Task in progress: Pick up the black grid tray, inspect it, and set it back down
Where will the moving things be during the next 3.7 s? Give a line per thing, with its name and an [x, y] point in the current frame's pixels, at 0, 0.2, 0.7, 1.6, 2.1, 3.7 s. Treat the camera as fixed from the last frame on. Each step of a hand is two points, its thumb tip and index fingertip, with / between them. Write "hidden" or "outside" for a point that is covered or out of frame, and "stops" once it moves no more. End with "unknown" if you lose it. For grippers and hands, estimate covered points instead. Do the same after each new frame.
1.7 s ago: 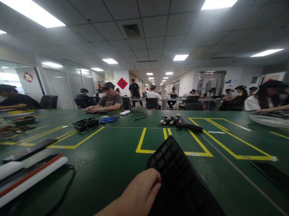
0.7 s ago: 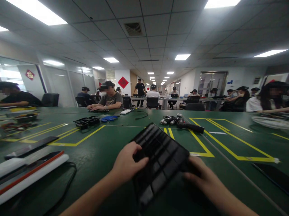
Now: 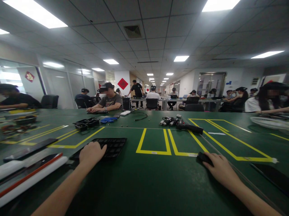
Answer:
left hand: [107, 144]/[102, 147] [126, 152]/[134, 145] [143, 166]/[145, 162] [109, 139]/[109, 140] [108, 149]/[100, 154] [148, 158]/[146, 166]

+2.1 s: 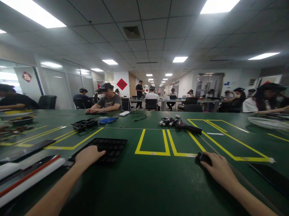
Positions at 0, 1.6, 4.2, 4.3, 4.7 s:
black grid tray: [101, 149] hidden [178, 182] stops
left hand: [106, 150]/[98, 156] [147, 159]/[145, 168] [158, 187]/[160, 188] [157, 186]/[158, 185] [159, 187]/[156, 177]

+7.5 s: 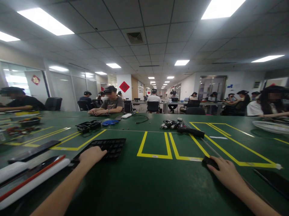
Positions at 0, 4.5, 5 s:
black grid tray: [102, 149] [175, 179] [100, 144]
left hand: [107, 151]/[100, 157] [156, 180]/[152, 172] [106, 143]/[102, 148]

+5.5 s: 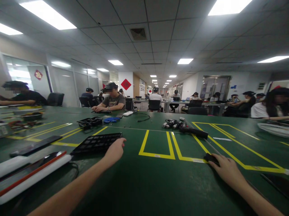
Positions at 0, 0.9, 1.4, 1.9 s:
black grid tray: [98, 143] [98, 143] [101, 142] [104, 141]
left hand: [119, 145]/[124, 142] [127, 148]/[127, 152] unknown

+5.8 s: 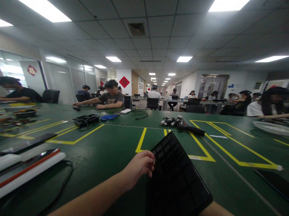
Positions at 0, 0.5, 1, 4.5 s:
black grid tray: [176, 177] [177, 175] [159, 152] [176, 175]
left hand: [154, 162]/[153, 160] [164, 184]/[159, 165] [149, 152]/[144, 147] [166, 180]/[161, 167]

